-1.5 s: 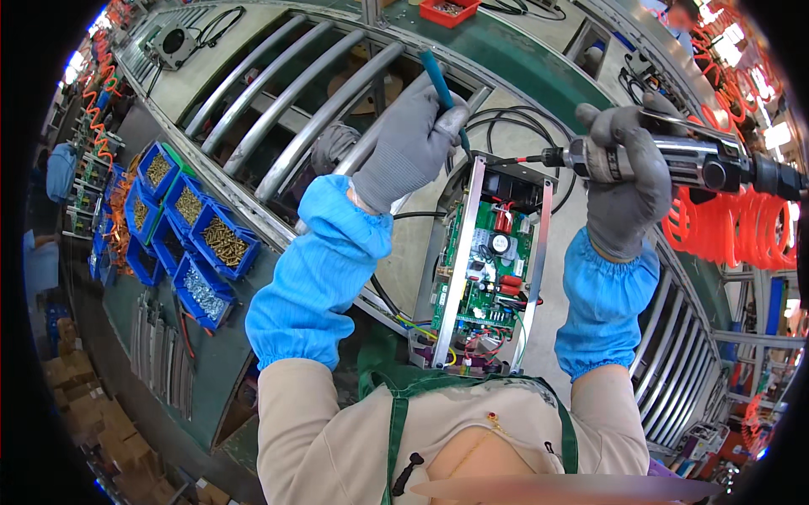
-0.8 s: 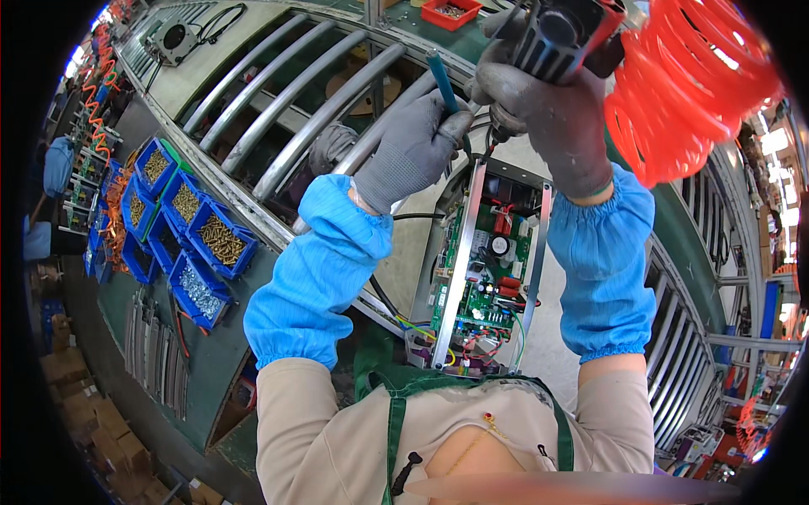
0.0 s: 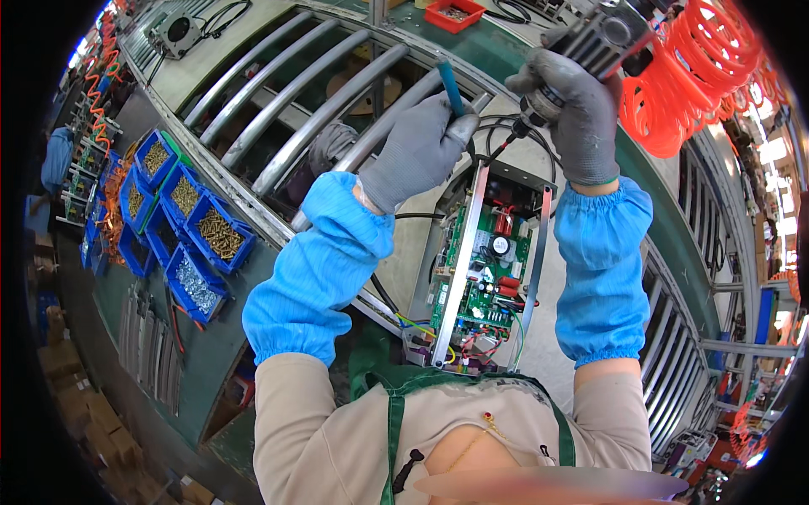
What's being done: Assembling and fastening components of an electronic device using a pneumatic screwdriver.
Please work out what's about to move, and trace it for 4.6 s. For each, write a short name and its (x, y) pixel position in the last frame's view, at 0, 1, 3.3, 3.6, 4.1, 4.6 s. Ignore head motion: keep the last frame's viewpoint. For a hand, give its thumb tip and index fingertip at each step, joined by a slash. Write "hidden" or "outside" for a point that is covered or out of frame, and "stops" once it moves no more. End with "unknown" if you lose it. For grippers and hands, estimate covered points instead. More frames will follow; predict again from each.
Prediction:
pneumatic screwdriver: (585, 61) (591, 69) (654, 463) (636, 494) outside (502, 459)
thin teal hand tool: (454, 96) (260, 207) (221, 333) stops
electronic device with metal rails: (488, 269) (488, 269) (571, 328) (592, 373) (613, 362) (612, 370)
grey pallet board: (412, 259) (412, 259) (559, 312) (578, 334) (603, 337) (605, 347)
left hand: (472, 121)/(464, 119) (304, 194)/(301, 181) (514, 395)/(518, 380) (448, 334)/(437, 326) (444, 315)/(428, 308) (477, 338)/(468, 329)
right hand: (541, 62)/(527, 55) (561, 58)/(555, 27) (671, 456)/(672, 451) (677, 438)/(667, 436) outside (482, 466)/(505, 440)

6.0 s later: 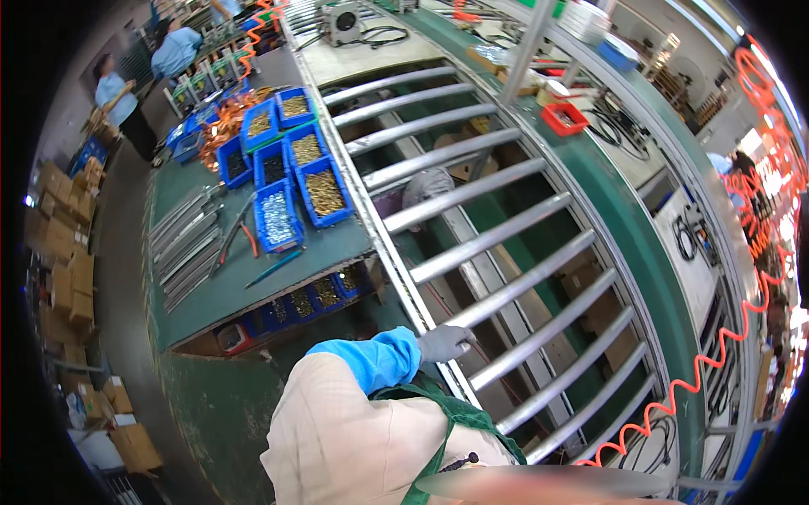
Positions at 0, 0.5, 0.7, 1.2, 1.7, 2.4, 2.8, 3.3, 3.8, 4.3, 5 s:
open electronic device with fan and purple panel: (340, 23) (340, 23) (340, 23) (340, 23) (340, 23) (340, 23) (344, 36) (351, 42) (355, 39) (366, 53) (406, 84)
grey pallet board: (364, 48) (364, 48) (364, 48) (364, 48) (364, 48) (367, 59) (366, 62) (370, 67) (383, 79) (393, 107) (430, 141)
left hand: (467, 348)/(472, 341) (390, 299)/(401, 287) (329, 248)/(335, 243) (241, 209)/(239, 214) (253, 225)/(246, 229) (250, 226)/(241, 230) (249, 224)/(240, 228) (248, 229)/(240, 232) (252, 224)/(243, 230) (253, 221)/(245, 226) (259, 219)/(251, 224)
right hand: (517, 439)/(526, 432) (404, 274)/(396, 225) (333, 202)/(309, 178) (368, 131)/(382, 109) (332, 97)/(337, 78) (331, 96)/(332, 84) (322, 91)/(331, 86) (323, 93)/(331, 81) (334, 113)/(341, 99) (359, 156)/(363, 137) (404, 131)/(411, 124)

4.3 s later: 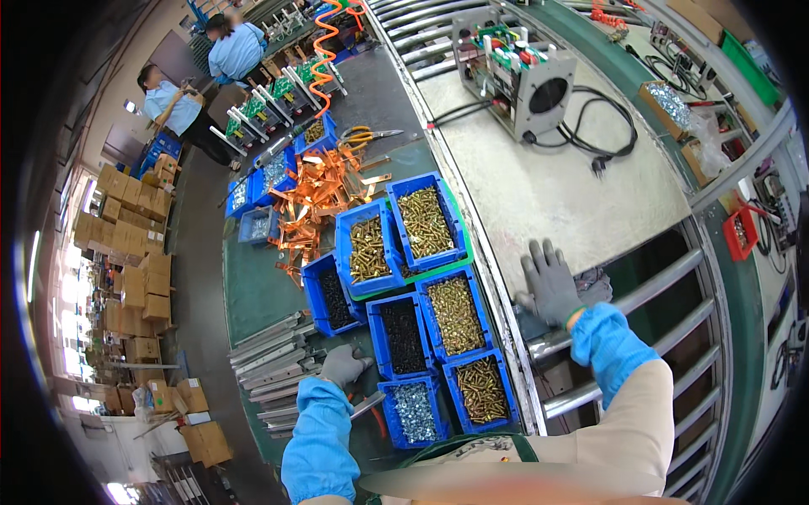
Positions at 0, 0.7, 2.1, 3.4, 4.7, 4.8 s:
open electronic device with fan and purple panel: (516, 82) (567, 142) (672, 417) (658, 455) outside outside
grey pallet board: (554, 170) (588, 229) (640, 427) (642, 452) outside outside
left hand: (373, 361)/(360, 359) (379, 351)/(367, 349) (487, 474)/(488, 463) (625, 413)/(621, 390) outside outside
right hand: (524, 293)/(530, 257) (582, 245)/(589, 229) (629, 475)/(640, 469) (609, 486)/(614, 483) outside outside

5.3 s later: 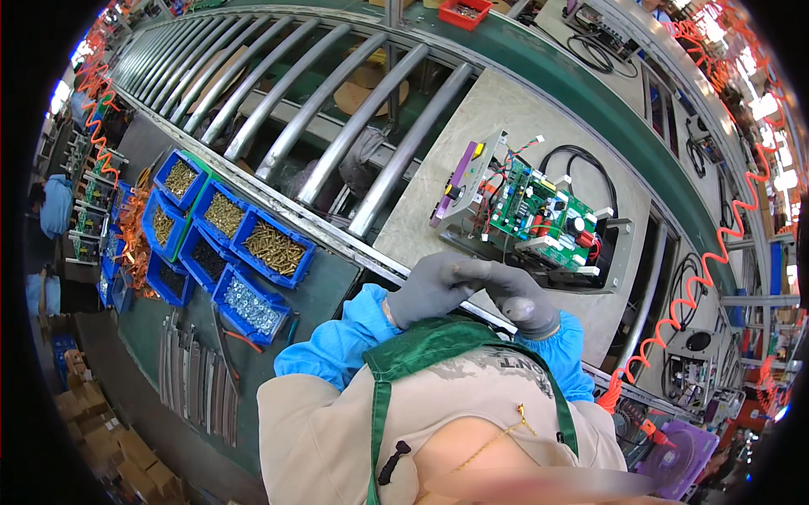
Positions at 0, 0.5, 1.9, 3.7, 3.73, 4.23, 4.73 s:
left hand: (470, 290)/(481, 272) (471, 239)/(466, 224) (482, 227)/(491, 233) (506, 221)/(501, 216) (507, 222)/(502, 216) (493, 211)/(498, 220) (504, 216)/(514, 215)
right hand: (532, 308)/(457, 268) (547, 277)/(521, 257) (510, 206)/(508, 202) (507, 210)/(492, 203) (510, 211)/(495, 205) (526, 192)/(521, 188) (515, 219)/(507, 208)

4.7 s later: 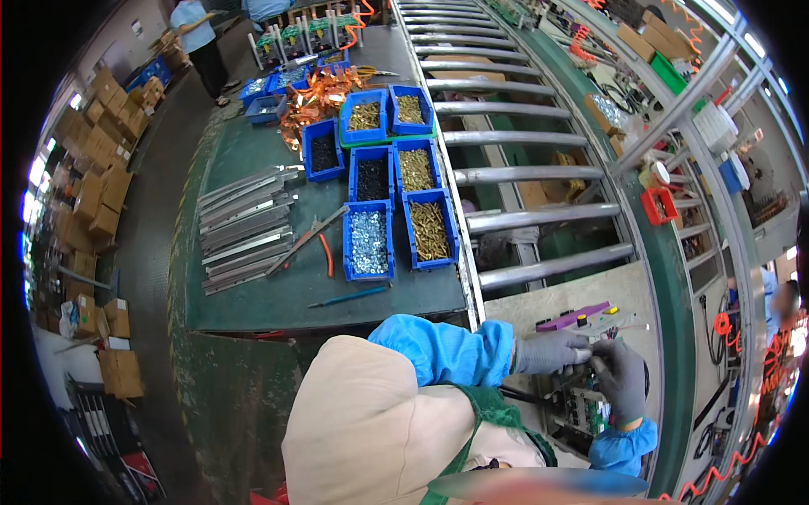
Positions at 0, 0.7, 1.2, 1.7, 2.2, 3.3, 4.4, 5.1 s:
left hand: (587, 354)/(589, 360) (579, 351)/(580, 355) (559, 361)/(554, 366) (570, 375)/(599, 347) (566, 368)/(582, 339) (575, 353)/(578, 350) stops
right hand: (597, 359)/(599, 349) (589, 356)/(592, 346) (613, 343)/(616, 338) (611, 347)/(612, 344) (602, 352)/(603, 347) (589, 351)/(583, 342) (593, 351)/(585, 344) (603, 349)/(599, 344)

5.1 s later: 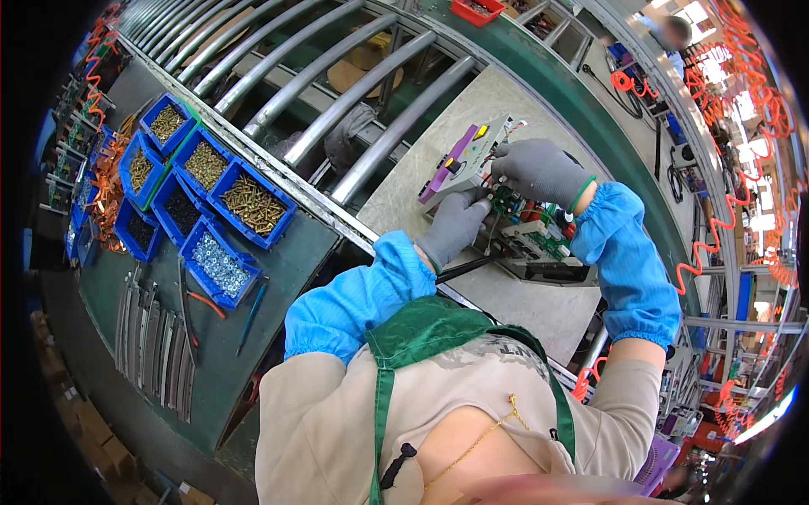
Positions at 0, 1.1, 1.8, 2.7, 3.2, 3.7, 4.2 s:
left hand: (488, 203)/(491, 198) (483, 206)/(487, 198) (477, 219)/(484, 227) (479, 218)/(488, 205) (472, 225)/(479, 214) (456, 272)/(451, 266) (468, 299)/(490, 274)
right hand: (510, 180)/(502, 177) (508, 188)/(488, 175) (503, 195)/(497, 187) (504, 194)/(502, 187) (496, 204)/(494, 194) (472, 282)/(467, 246) (478, 270)/(487, 237)

